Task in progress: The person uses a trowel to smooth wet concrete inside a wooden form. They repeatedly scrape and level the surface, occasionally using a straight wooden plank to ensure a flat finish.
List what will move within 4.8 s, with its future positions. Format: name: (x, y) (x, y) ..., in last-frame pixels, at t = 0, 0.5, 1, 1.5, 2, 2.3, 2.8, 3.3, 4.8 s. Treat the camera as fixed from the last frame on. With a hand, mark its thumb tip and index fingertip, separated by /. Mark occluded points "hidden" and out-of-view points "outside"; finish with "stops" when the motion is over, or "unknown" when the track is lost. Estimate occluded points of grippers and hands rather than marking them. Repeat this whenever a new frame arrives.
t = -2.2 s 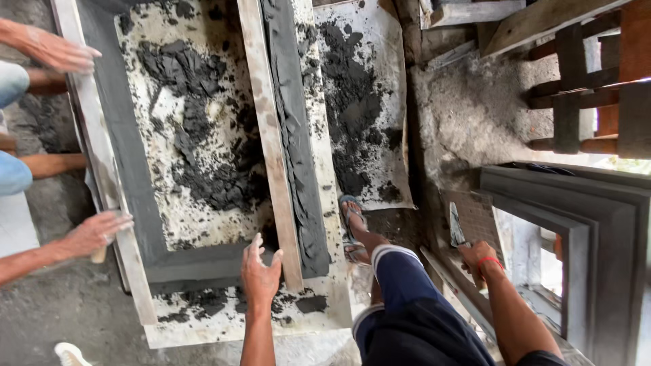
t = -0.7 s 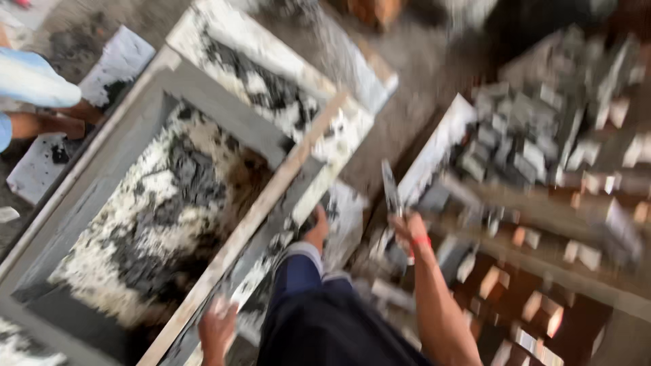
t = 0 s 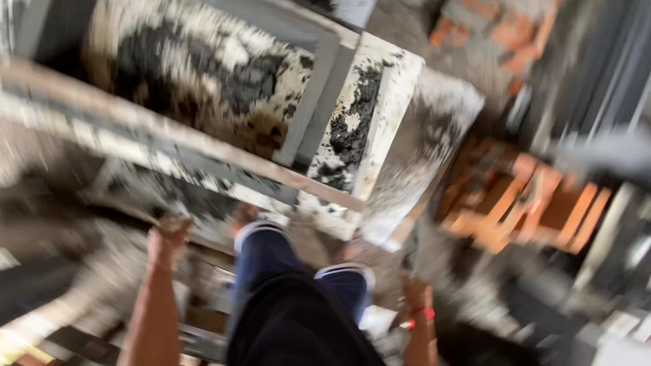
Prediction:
pointed steel trowel with wooden handle: (411, 259) (471, 199) (321, 207) (310, 206) (291, 196) (284, 191) (275, 203) (295, 208) (296, 209)
left hand: (199, 227)/(186, 225) (263, 281)/(253, 278) (259, 233)/(255, 231) (258, 226)/(251, 223) (258, 225)/(252, 222) (259, 227)/(252, 223) (256, 228)/(250, 225) stops
right hand: (412, 286)/(410, 282) (449, 219)/(444, 225) (341, 232)/(340, 220) (325, 228)/(323, 217) (308, 216)/(305, 207) (299, 208)/(295, 198) (292, 221)/(288, 210) (318, 221)/(312, 210) (320, 224)/(311, 212)

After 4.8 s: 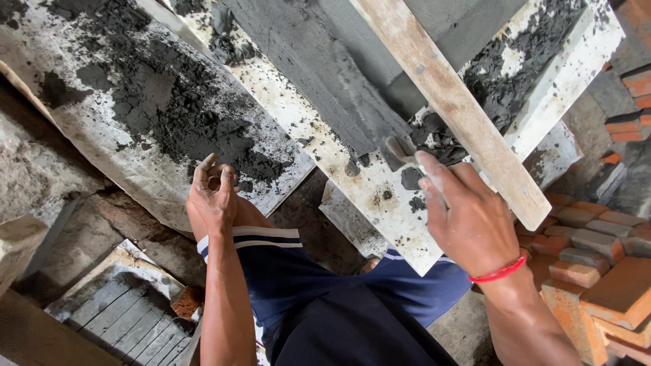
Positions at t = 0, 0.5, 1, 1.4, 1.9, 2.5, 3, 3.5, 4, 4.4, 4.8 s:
pointed steel trowel with wooden handle: (380, 130) (318, 71) (308, 17) outside (278, 77) outside outside outside outside outside outside
left hand: (227, 166)/(215, 155) (228, 169)/(217, 159) (225, 168)/(218, 159) (230, 168)/(221, 158) (233, 171)/(223, 159) (236, 171)/(227, 159) (239, 170)/(230, 159) (206, 160)/(203, 152) (212, 181)/(187, 185) (209, 177)/(159, 177) (188, 176)/(155, 168)
right hand: (429, 188)/(420, 150) (370, 119)/(354, 92) (354, 55)/(339, 23) (336, 30)/outside (326, 135)/(324, 100) (300, 21)/outside (287, 33)/(303, 14) (315, 79)/(329, 50) (262, 4)/outside outside outside

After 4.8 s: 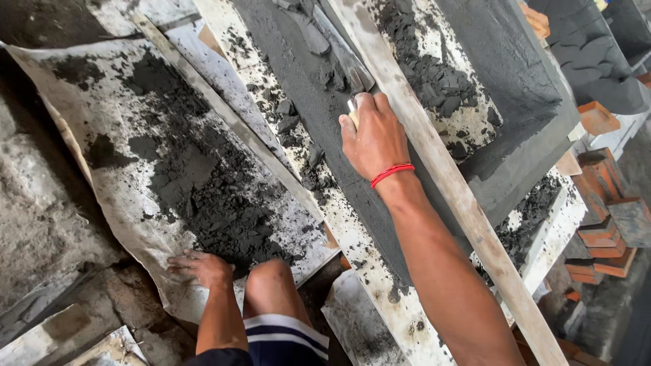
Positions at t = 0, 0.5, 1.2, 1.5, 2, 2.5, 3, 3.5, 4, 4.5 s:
pointed steel trowel with wooden handle: (352, 69) (338, 68) (346, 137) (352, 162) (359, 130) (360, 128) (370, 151) (339, 99) (335, 86) (323, 64)
left hand: (214, 265)/(185, 252) (235, 268)/(181, 253) (238, 266)/(185, 252) (235, 266)/(183, 253) (233, 266)/(181, 252) (234, 267)/(181, 254) (233, 265)/(181, 253) (240, 267)/(186, 252) (231, 272)/(186, 252) (235, 266)/(182, 252)
right hand: (346, 124)/(359, 110) (329, 121)/(341, 109) (377, 189)/(376, 158) (384, 213)/(381, 181) (384, 178)/(382, 154) (385, 174)/(383, 147) (399, 200)/(393, 174) (372, 140)/(363, 116) (363, 121)/(358, 109) (346, 93)/(347, 80)

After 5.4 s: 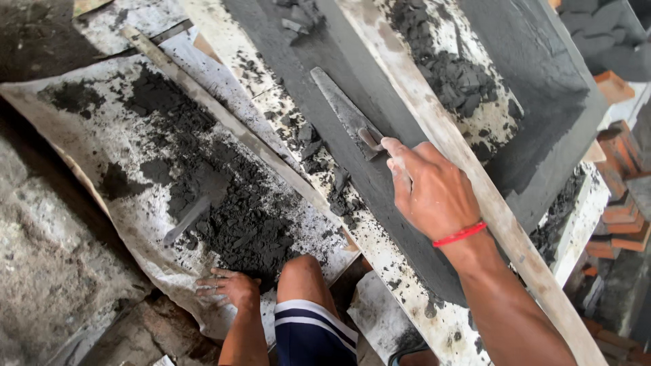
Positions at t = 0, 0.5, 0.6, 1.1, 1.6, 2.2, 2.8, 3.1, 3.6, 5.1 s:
pointed steel trowel with wooden handle: (357, 124) (326, 60) (325, 54) (322, 40) (310, 23) (287, 105) (337, 66) (329, 47) (363, 99) (446, 230)
right hand: (399, 166)/(383, 136) (362, 85)/(351, 71) (360, 81)/(349, 65) (352, 64)/(344, 48) (342, 38)/(339, 49) (329, 155)/(313, 125) (366, 94)/(355, 91) (355, 69)/(348, 54) (395, 133)/(383, 115) (480, 286)/(474, 253)

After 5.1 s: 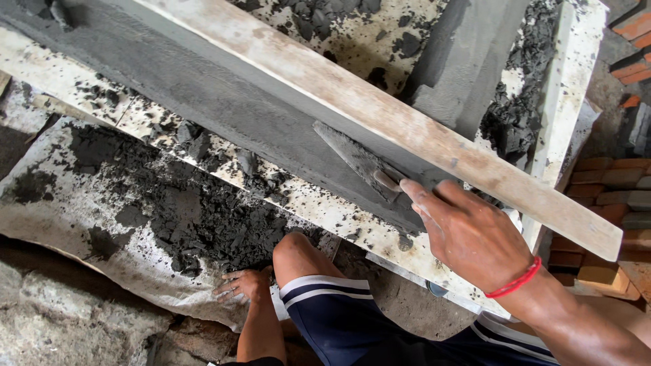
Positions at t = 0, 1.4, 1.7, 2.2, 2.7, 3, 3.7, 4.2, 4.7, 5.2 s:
pointed steel trowel with wooden handle: (371, 169) (338, 205) (222, 88) (118, 15) (141, 23) (159, 34) (251, 77) (174, 36) (192, 57) (296, 99)
right hand: (427, 212)/(409, 181) (357, 261)/(360, 224) (246, 152)/(264, 119) (152, 55)/(184, 72) (175, 60)/(207, 81) (193, 73)/(225, 87) (274, 127)/(303, 132) (201, 74)/(226, 91) (220, 99)/(247, 119) (318, 151)/(329, 132)

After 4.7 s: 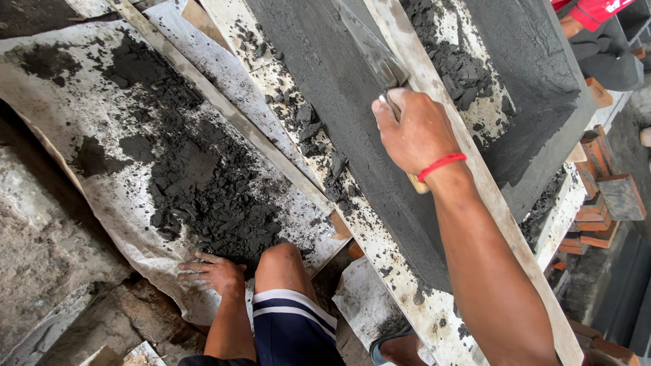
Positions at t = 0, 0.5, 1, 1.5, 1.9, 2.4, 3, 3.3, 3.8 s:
pointed steel trowel with wooden handle: (384, 67) (425, 139) (462, 212) (479, 242) (468, 220) (502, 297) (405, 181) (359, 104) (347, 71)
right hand: (379, 107)/(386, 132) (428, 186)/(428, 176) (470, 265)/(470, 248) (485, 299)/(488, 274) (470, 268)/(470, 250) (507, 353)/(509, 328) (438, 223)/(429, 194) (385, 132)/(382, 116) (376, 94)/(366, 103)

